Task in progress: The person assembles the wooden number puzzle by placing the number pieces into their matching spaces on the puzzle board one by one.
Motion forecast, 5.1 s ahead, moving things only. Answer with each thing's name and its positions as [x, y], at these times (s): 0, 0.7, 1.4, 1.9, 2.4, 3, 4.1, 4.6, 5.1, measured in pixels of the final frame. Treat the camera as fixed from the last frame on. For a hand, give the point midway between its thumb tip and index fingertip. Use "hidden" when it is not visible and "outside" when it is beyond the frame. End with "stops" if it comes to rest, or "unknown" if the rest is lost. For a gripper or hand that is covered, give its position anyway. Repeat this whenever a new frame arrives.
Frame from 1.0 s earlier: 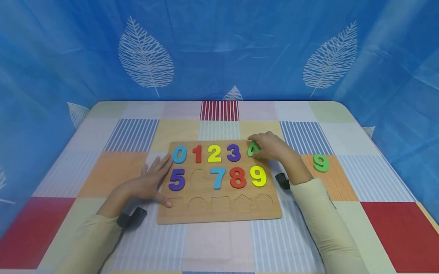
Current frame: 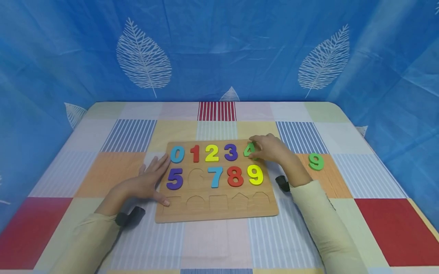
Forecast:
green number 6 piece: [316, 161] [316, 161] [313, 160] [283, 158] [279, 156] [276, 156] [280, 154] [278, 157] [278, 158]
right hand: [251, 149] [313, 155] [310, 156] [294, 153] [283, 156] [278, 158] [283, 153] [280, 156] [278, 158]

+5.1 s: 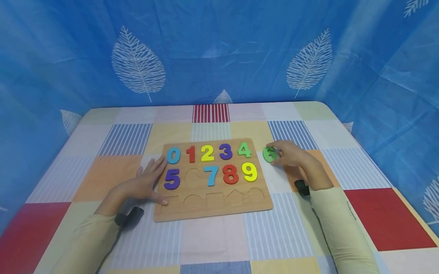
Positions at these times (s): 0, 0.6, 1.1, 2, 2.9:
green number 6 piece: [270, 155] [238, 148] [204, 162] [191, 176] hidden
right hand: [271, 154] [237, 151] [204, 162] [189, 177] unknown

